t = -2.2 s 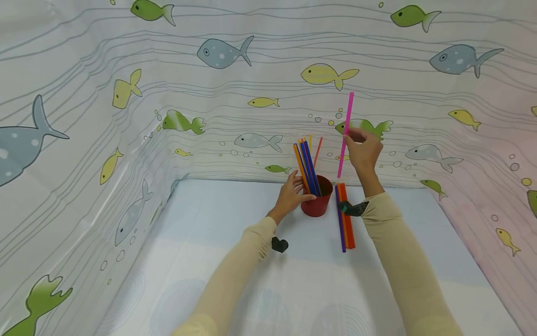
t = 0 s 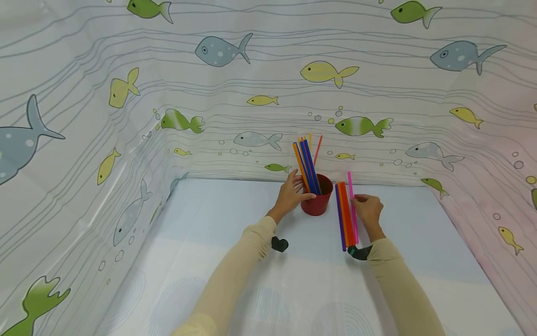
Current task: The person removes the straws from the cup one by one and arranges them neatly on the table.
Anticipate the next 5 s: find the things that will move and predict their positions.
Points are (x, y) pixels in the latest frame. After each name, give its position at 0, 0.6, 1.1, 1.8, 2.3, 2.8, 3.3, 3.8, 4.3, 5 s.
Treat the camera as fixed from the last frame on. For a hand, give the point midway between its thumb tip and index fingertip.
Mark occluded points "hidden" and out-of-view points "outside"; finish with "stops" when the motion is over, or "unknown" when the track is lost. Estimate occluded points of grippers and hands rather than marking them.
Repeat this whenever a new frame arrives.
blue straw: (312, 169) (312, 169) (312, 169) (312, 169) (312, 169) (312, 169) (312, 169) (311, 169) (317, 162) (340, 133)
right hand: (350, 197) (350, 202) (350, 203) (342, 177) (320, 168) (311, 172) (310, 174) (310, 173) (313, 163) (338, 134)

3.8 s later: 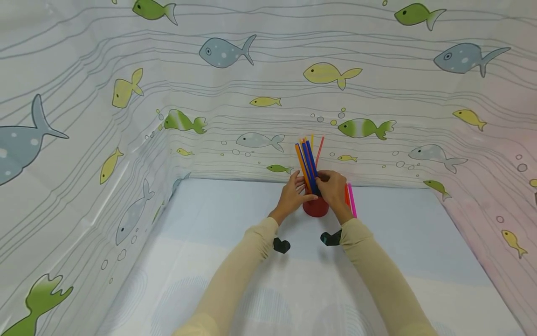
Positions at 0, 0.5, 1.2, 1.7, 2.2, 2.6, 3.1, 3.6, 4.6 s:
blue straw: (314, 170) (319, 163) (344, 134) (357, 142) (360, 166) (360, 180) (360, 196) (362, 207) (360, 212)
right hand: (313, 174) (316, 164) (341, 135) (355, 142) (358, 162) (358, 176) (358, 192) (358, 201) (356, 207)

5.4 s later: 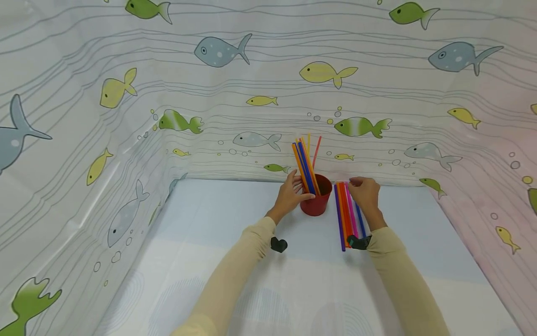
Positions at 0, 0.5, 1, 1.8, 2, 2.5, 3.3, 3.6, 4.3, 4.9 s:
blue straw: (307, 171) (307, 171) (307, 171) (307, 171) (307, 171) (307, 170) (310, 168) (314, 162) (337, 137) (358, 165)
right hand: (346, 181) (318, 171) (307, 173) (305, 174) (305, 174) (304, 174) (306, 169) (311, 161) (334, 135) (354, 158)

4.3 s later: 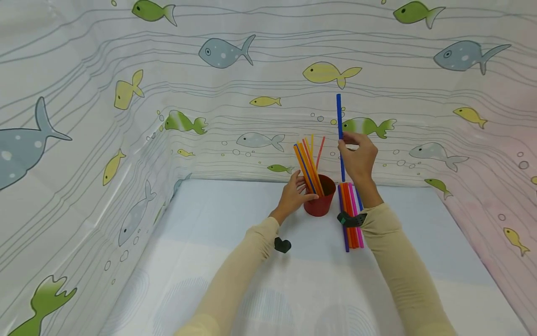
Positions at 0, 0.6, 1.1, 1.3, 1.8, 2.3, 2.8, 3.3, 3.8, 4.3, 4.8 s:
blue straw: (341, 137) (362, 165) (370, 187) (371, 193) (371, 205) (369, 210) (368, 215) stops
right hand: (338, 135) (358, 158) (367, 179) (368, 185) (367, 197) (366, 202) (363, 206) (363, 208) (363, 206) (356, 188) (333, 171)

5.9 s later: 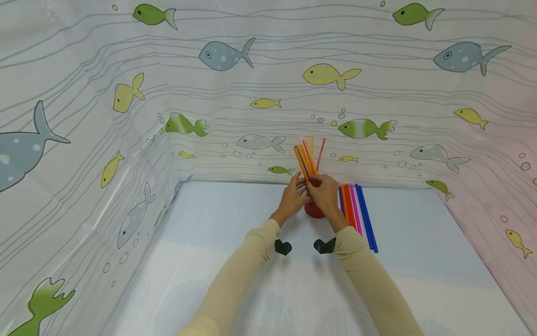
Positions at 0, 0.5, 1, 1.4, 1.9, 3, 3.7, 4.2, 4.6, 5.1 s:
orange straw: (306, 172) (305, 171) (305, 171) (307, 171) (307, 171) (330, 144) (359, 153) (372, 172) (375, 187) (375, 199)
right hand: (304, 180) (303, 180) (303, 179) (304, 178) (304, 178) (326, 143) (357, 151) (369, 169) (373, 181) (373, 194)

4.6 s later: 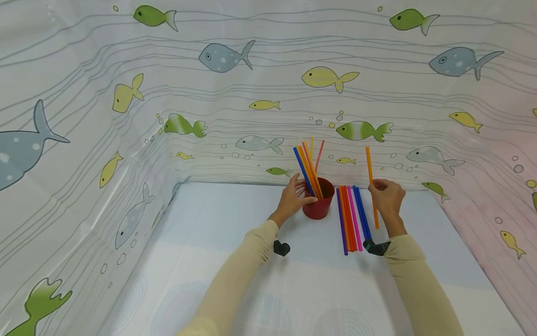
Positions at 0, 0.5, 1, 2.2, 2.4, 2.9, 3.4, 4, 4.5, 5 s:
orange straw: (373, 188) (373, 200) (374, 211) (370, 219) stops
right hand: (370, 182) (370, 195) (369, 205) (366, 211) (366, 212) (366, 209) (355, 187) (322, 177) (307, 179) (304, 181)

